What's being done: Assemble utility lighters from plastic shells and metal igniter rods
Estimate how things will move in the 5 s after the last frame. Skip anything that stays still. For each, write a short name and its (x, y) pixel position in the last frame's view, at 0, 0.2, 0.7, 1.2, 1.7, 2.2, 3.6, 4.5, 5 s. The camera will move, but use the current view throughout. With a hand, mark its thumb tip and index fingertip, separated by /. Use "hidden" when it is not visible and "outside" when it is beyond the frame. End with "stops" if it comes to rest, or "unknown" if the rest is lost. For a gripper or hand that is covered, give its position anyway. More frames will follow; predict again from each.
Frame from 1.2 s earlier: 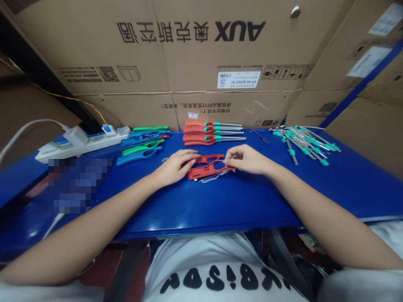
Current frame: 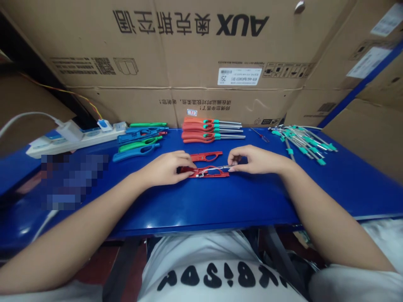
metal igniter rod with green tip and wires: (227, 168) (227, 171) (226, 164) (228, 172) (228, 170) (228, 169) (226, 169) (219, 177) (219, 177)
left hand: (192, 172)/(196, 172) (193, 170)/(198, 169) (199, 170)/(203, 168) (199, 170)/(204, 168) (202, 170)/(204, 169) (201, 170)/(204, 169) (203, 167)/(205, 165) (210, 180)/(216, 176) (211, 180)/(215, 176)
right hand: (229, 171)/(231, 168) (229, 174)/(231, 171) (229, 169)/(231, 166) (230, 178)/(232, 175) (230, 171)/(234, 172) (233, 168)/(234, 173) (230, 171)/(228, 172) (219, 178)/(220, 182) (218, 179)/(218, 183)

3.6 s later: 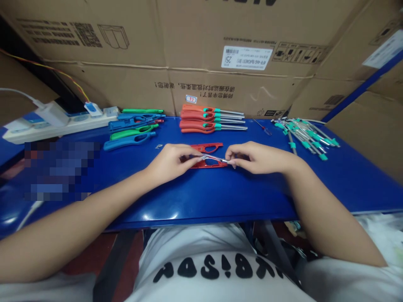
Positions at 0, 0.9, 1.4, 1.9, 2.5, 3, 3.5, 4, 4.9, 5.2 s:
metal igniter rod with green tip and wires: (227, 162) (220, 170) (220, 171) (221, 173) (225, 165) stops
left hand: (202, 159)/(204, 157) (209, 173)/(216, 169) (211, 173)/(215, 169) (210, 176)/(215, 173) (221, 168)/(221, 165) (227, 166)/(227, 166) (225, 165)/(227, 164) (225, 165)/(228, 164) (203, 161)/(203, 159) (201, 165)/(203, 158)
right hand: (231, 164)/(228, 165) (219, 172)/(220, 176) (219, 172)/(218, 176) (217, 173)/(214, 178) (226, 168)/(225, 167) (229, 165)/(230, 164) (229, 164)/(231, 164) (233, 162)/(233, 165) (232, 164)/(233, 166) (226, 167)/(225, 162)

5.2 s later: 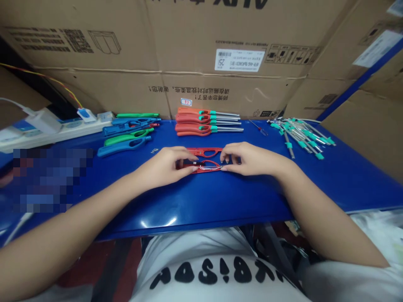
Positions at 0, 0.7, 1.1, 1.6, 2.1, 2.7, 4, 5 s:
left hand: (197, 169)/(200, 161) (198, 172)/(199, 167) (197, 173)/(196, 168) (198, 172)/(204, 166) (200, 173)/(206, 173) (199, 175)/(206, 173) (199, 175)/(205, 173) (201, 174)/(206, 159)
right hand: (223, 170)/(222, 165) (215, 172)/(217, 169) (216, 172)/(216, 170) (213, 171)/(218, 172) (215, 170)/(213, 169) (215, 170)/(212, 170) (219, 172)/(214, 171) (212, 167)/(212, 168)

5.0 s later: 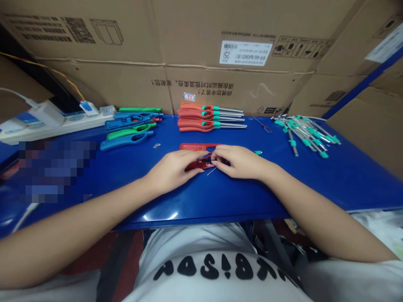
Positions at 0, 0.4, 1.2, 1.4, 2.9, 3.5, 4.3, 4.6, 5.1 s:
metal igniter rod with green tip and wires: (222, 162) (222, 162) (222, 164) (221, 164) (222, 164) (222, 163) (230, 165) stops
left hand: (203, 170)/(208, 155) (203, 170)/(209, 156) (201, 169)/(205, 164) (202, 170)/(207, 164) (203, 170)/(208, 169) (203, 170)/(208, 169) (199, 168)/(208, 168) (195, 166)/(209, 168) (194, 167)/(207, 169)
right hand: (214, 163)/(214, 164) (215, 163)/(214, 164) (219, 169)/(212, 166) (218, 168)/(211, 168) (220, 168)/(212, 167) (219, 169)/(212, 168) (279, 119)/(270, 115) (287, 131)/(288, 129) (289, 128)/(289, 129)

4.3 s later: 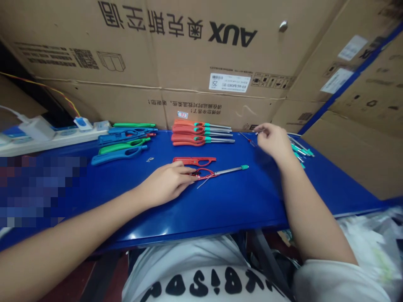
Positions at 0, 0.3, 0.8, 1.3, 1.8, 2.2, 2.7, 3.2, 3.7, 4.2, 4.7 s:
red lighter shell half: (196, 174) (195, 174) (194, 176) (193, 176) (194, 176) (193, 178) (192, 179) (191, 179) (188, 178) stops
small green plastic trigger: hidden hidden hidden hidden (240, 149) (240, 148) (236, 150) (226, 158) (199, 177) (196, 176) (194, 177)
left hand: (192, 181)/(200, 181) (188, 179)/(201, 181) (186, 180)/(199, 182) (187, 180)/(200, 181) (186, 182)/(197, 182) (186, 184)/(196, 183) (186, 185)/(194, 183) (186, 183)/(195, 177) (188, 182)/(193, 178) stops
right hand: (261, 136)/(254, 132) (270, 146)/(271, 143) (271, 142)/(271, 144) unknown

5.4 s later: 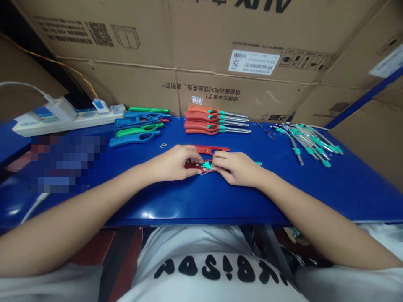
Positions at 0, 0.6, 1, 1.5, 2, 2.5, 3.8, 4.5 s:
red lighter shell half: (198, 167) (198, 167) (199, 168) (200, 169) (201, 168) (202, 167) (208, 165) (206, 165)
metal igniter rod with green tip and wires: hidden hidden hidden hidden (229, 167) (229, 164) (238, 164) (238, 164)
left hand: (202, 171)/(204, 166) (205, 173)/(206, 164) (207, 167)/(206, 166) (205, 165)/(206, 163) (210, 168)/(209, 165) (209, 166)/(207, 163) (207, 161)/(206, 164) (199, 170)/(208, 165)
right hand: (214, 168)/(215, 172) (219, 171)/(212, 172) (216, 170)/(213, 173) (214, 171)/(214, 169) (215, 172)/(215, 167) (225, 168)/(225, 167) (264, 133)/(263, 133) (301, 143)/(302, 139)

